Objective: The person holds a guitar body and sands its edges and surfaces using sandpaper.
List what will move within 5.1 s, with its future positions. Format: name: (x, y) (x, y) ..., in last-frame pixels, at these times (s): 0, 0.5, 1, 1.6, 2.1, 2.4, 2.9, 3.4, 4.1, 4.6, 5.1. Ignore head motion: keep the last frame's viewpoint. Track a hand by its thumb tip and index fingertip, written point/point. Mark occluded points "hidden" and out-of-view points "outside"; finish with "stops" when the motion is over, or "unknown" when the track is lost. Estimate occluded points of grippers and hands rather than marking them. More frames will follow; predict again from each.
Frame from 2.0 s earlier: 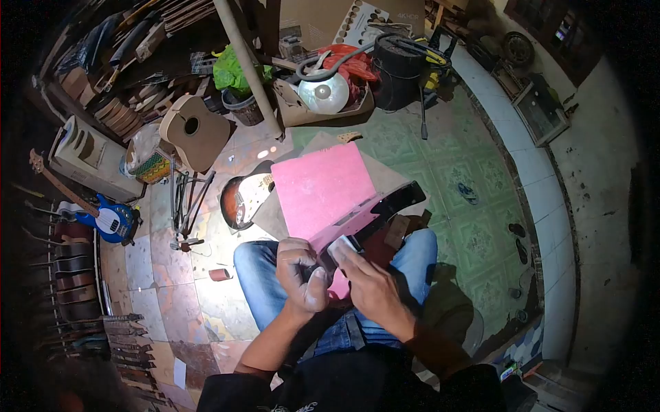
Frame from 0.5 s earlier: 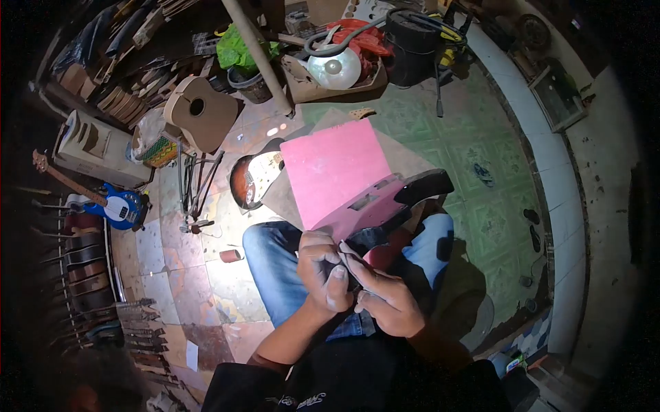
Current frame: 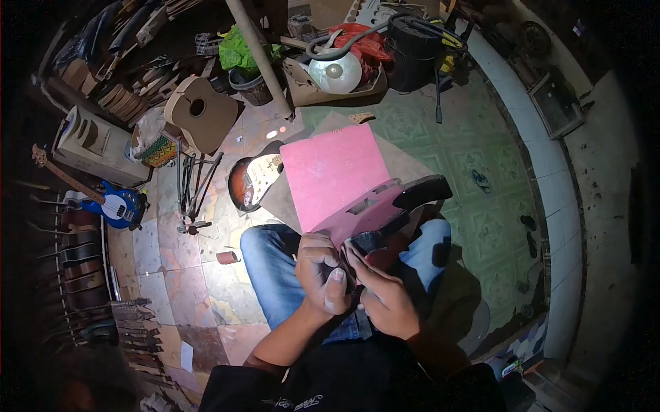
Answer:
black electric guitar body: (376, 220) (376, 217) (379, 216) (384, 215) (385, 213) (382, 213) (376, 211) (377, 206) (379, 211) (384, 212) (385, 215)
folded piece of sandpaper: (349, 248) (355, 238) (349, 251) (367, 229) (370, 233) (366, 238) (354, 241) (358, 228) (351, 245) (362, 236) (351, 252)
left hand: (340, 269)/(332, 259) (343, 272)/(331, 259) (339, 270)/(332, 258) (360, 263)/(343, 252) (359, 261)/(343, 252) (353, 260)/(339, 252) (342, 254)/(329, 248) (339, 247)/(328, 243) (343, 256)/(331, 248) (353, 264)/(337, 253) (343, 273)/(336, 258)
right hand: (371, 288)/(351, 251) (370, 277)/(352, 242) (368, 285)/(345, 253) (382, 267)/(366, 238) (384, 271)/(372, 239) (381, 275)/(364, 241) (370, 280)/(355, 243) (370, 266)/(353, 235) (371, 283)/(350, 250) (378, 274)/(360, 237) (370, 297)/(346, 261)

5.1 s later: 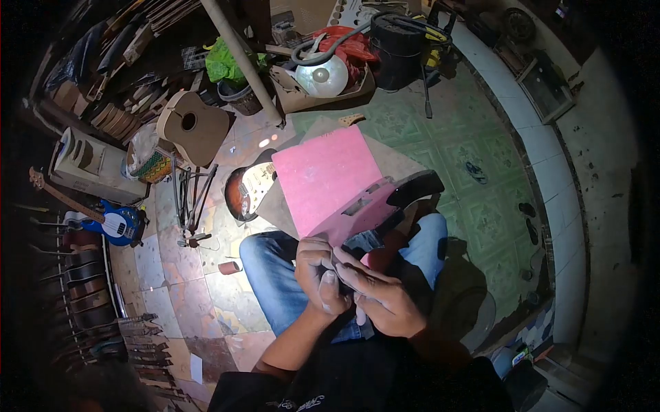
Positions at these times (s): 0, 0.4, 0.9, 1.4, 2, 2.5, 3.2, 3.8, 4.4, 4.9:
black electric guitar body: (371, 215) (369, 213) (370, 206) (368, 197) (371, 197) (362, 204) (372, 206) (366, 206) stops
folded piece of sandpaper: (341, 253) (339, 253) (362, 226) (367, 217) (366, 214) (342, 237) (359, 228) (363, 231) (354, 233) (346, 218)
left hand: (333, 274)/(327, 261) (324, 270)/(326, 258) (349, 253)/(337, 242) (351, 240)/(343, 234) (353, 244)/(345, 238) (321, 246)/(314, 221) (342, 256)/(329, 241) (347, 249)/(328, 236) (332, 245)/(316, 233) (334, 246)/(318, 234)
right hand: (364, 296)/(337, 263) (361, 292)/(335, 263) (380, 257)/(360, 235) (384, 255)/(366, 226) (384, 253)/(367, 223) (362, 269)/(344, 235) (378, 261)/(360, 233) (383, 261)/(363, 238) (374, 265)/(354, 238) (367, 258)/(348, 227)

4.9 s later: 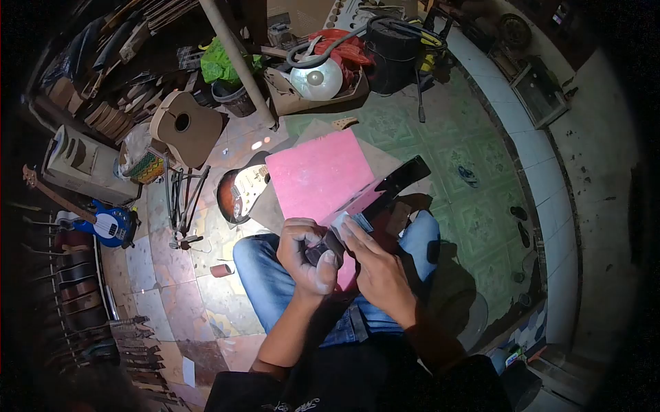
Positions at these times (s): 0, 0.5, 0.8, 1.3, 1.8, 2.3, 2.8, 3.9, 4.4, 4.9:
black electric guitar body: (362, 209) (360, 206) (361, 206) (363, 210) (369, 211) (364, 214) (339, 204) (346, 195) (348, 211) (363, 220)
folded piece of sandpaper: (342, 221) (350, 230) (350, 233) (336, 229) (355, 227) (335, 237) (414, 231) (383, 276) (415, 257) (347, 252)
left hand: (332, 250)/(315, 238) (324, 242)/(310, 230) (327, 243)/(310, 230) (323, 257)/(308, 241) (342, 259)/(327, 240) (331, 259)/(315, 243) (275, 222)/(270, 203) (310, 199)/(293, 197) (349, 256)/(335, 241) (367, 287)/(352, 216)
right hand: (363, 261)/(345, 230) (368, 261)/(352, 233) (371, 262)/(355, 234) (356, 259)/(340, 225) (375, 258)/(356, 236) (353, 274)/(334, 244) (421, 251)/(408, 219) (398, 281)/(380, 264) (411, 278)/(405, 246) (368, 285)/(333, 277)

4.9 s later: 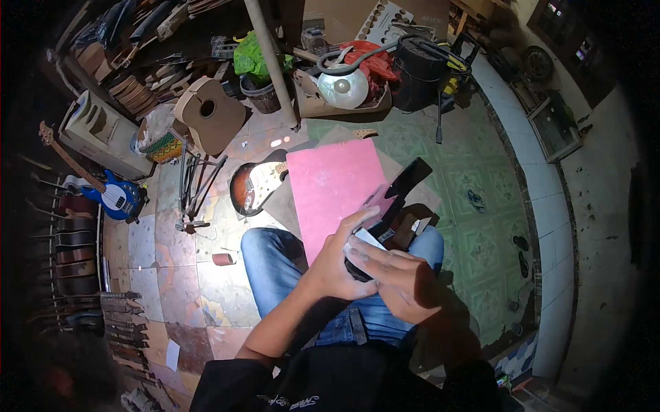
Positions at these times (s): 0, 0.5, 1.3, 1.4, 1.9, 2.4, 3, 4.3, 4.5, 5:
black electric guitar body: (382, 216) (385, 213) (384, 214) (385, 214) (391, 206) (397, 207) (397, 203) (365, 197) (357, 190) (363, 205)
folded piece of sandpaper: (365, 241) (375, 255) (379, 252) (379, 249) (387, 242) (388, 226) (390, 221) (413, 263) (395, 250) (407, 210)
left hand: (376, 280)/(372, 210) (380, 279)/(371, 202) (383, 266)/(364, 184) (386, 263)/(365, 182) (399, 257)/(375, 167) (394, 268)/(378, 173) (398, 254)/(379, 163) (362, 202)/(340, 189) (359, 193)/(323, 175) (408, 201)/(379, 183)
right hand: (379, 276)/(351, 261) (395, 283)/(364, 265) (393, 283)/(367, 261) (392, 284)/(363, 261) (405, 276)/(375, 258) (406, 256)/(384, 222) (402, 262)/(377, 229) (409, 284)/(405, 249) (388, 265)/(396, 232) (404, 238)/(404, 203)

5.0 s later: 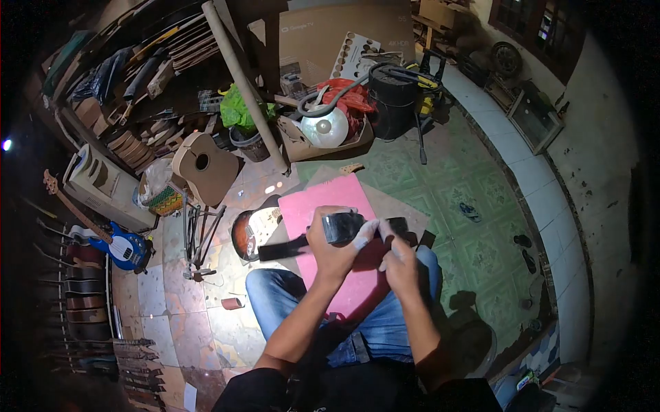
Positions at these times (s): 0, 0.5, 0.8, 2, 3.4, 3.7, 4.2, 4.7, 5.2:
black electric guitar body: (340, 235) (332, 246) (327, 248) (319, 252) (326, 251) (324, 252) stops
folded piece of sandpaper: (385, 233) (369, 209) (366, 211) (340, 228) (341, 242) (340, 238) (341, 242) (348, 232) (339, 225)
left hand: (374, 224)/(347, 214) (370, 235)/(352, 215) (371, 236)/(354, 215) (354, 243)/(330, 223) (360, 255)/(338, 223) (356, 264)/(343, 226) (353, 258)/(332, 225) (347, 253)/(321, 228) (339, 258)/(313, 233)
right hand: (386, 258)/(382, 227) (376, 244)/(355, 214) (375, 245)/(353, 215) (350, 259)/(325, 228) (350, 272)/(326, 244) (352, 268)/(329, 237) (347, 276)/(324, 243) (353, 269)/(331, 236) (349, 257)/(329, 224)

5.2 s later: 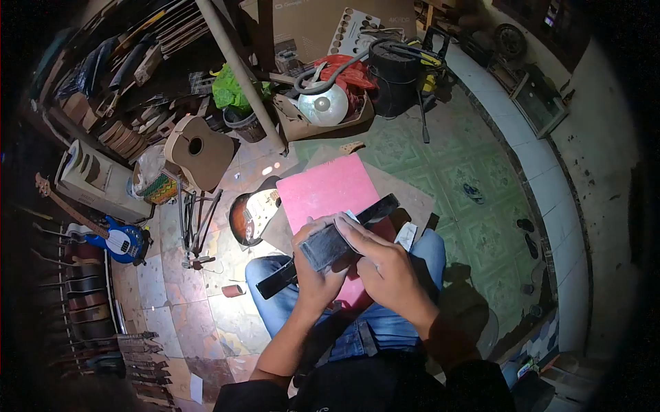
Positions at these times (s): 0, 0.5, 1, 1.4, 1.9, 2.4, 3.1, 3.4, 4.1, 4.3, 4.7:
folded piece of sandpaper: (350, 219) (335, 255) (341, 227) (341, 227) (355, 216) (359, 217) (372, 210) (362, 219) (370, 207) (347, 228) (353, 227)
left hand: (348, 254)/(319, 228) (352, 271)/(321, 239) (341, 265)/(307, 238) (328, 271)/(289, 246) (315, 271)/(273, 252) (313, 276)/(272, 257) (315, 275)/(272, 253) (316, 274)/(272, 255) (312, 272)/(267, 252) (317, 272)/(271, 253) (319, 272)/(274, 252)
right hand: (361, 256)/(338, 219) (352, 291)/(321, 261) (359, 260)/(335, 224) (357, 256)/(337, 223) (365, 238)/(346, 214) (373, 239)/(357, 215) (382, 230)/(368, 208) (374, 236)/(359, 216) (381, 226)/(368, 205) (365, 245)/(349, 223) (370, 244)/(354, 223)

